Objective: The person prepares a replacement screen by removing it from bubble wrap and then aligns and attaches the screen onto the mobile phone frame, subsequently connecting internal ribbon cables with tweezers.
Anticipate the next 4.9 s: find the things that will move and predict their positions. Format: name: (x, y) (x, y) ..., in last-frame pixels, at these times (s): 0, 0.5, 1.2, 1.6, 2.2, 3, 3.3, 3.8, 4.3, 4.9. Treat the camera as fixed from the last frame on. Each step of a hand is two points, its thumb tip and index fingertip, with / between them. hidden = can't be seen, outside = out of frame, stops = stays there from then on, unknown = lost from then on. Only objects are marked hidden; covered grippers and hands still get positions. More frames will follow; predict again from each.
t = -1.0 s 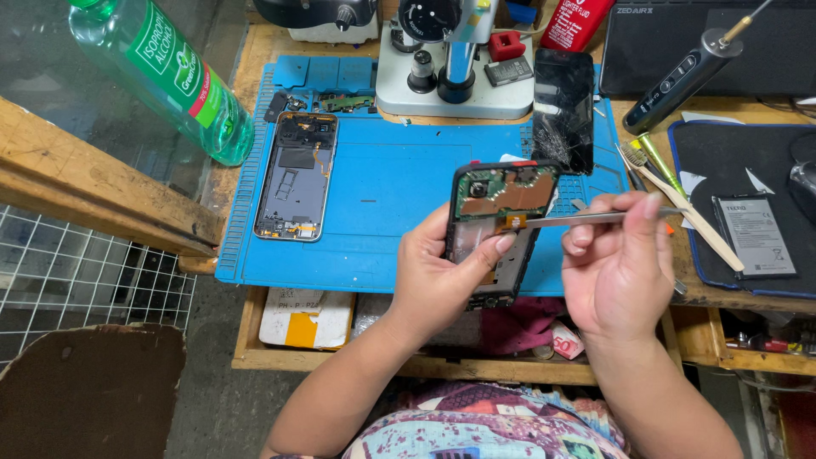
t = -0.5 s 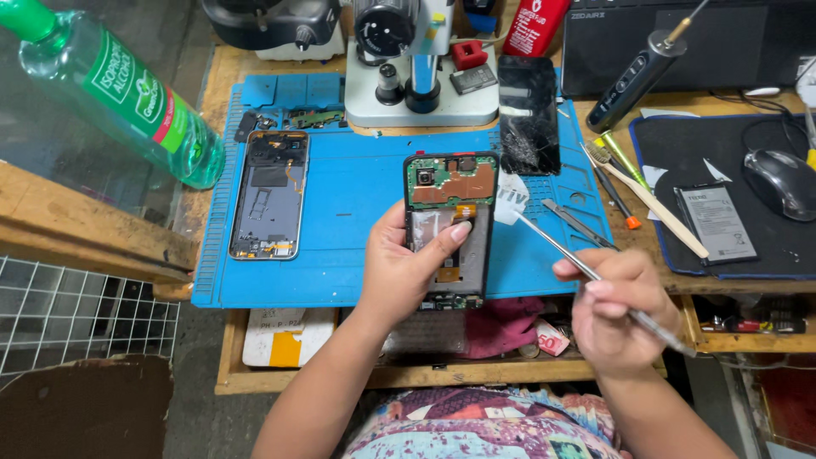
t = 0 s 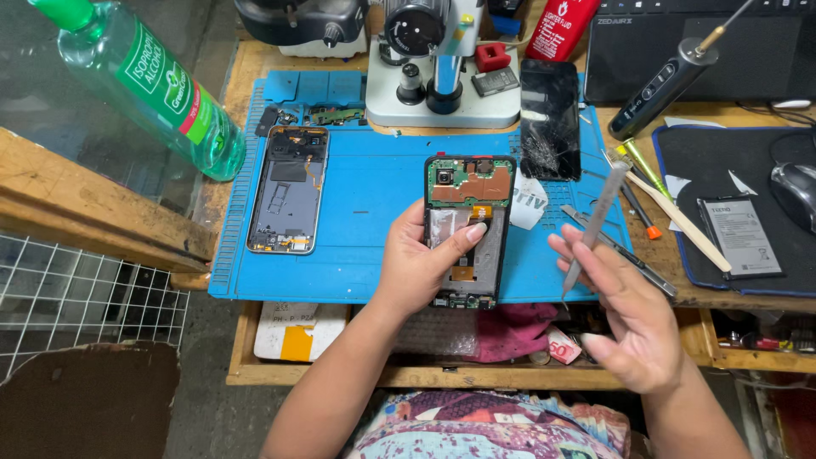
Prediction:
opened phone frame with green circuit board: (465, 231) (474, 230) (483, 235) (487, 242) (489, 246) (491, 245) (491, 246) (490, 244) (418, 213) (419, 213)
flat metal pry tool: (594, 227) (551, 237) (540, 225) (544, 231) (544, 245) (547, 251) (547, 252) (551, 244) (686, 164) (687, 173)
left hand: (478, 230)/(476, 202) (482, 231)/(481, 204) (494, 240)/(492, 206) (496, 241)/(496, 211) unknown
right hand: (574, 321)/(583, 246) (502, 239)/(531, 164) (514, 235)/(515, 158) (506, 227)/(519, 164) (507, 219)/(524, 166) (519, 223)/(525, 174) (520, 220)/(532, 175) (521, 226)/(529, 170) (685, 173)/(677, 148) (693, 180)/(693, 163)

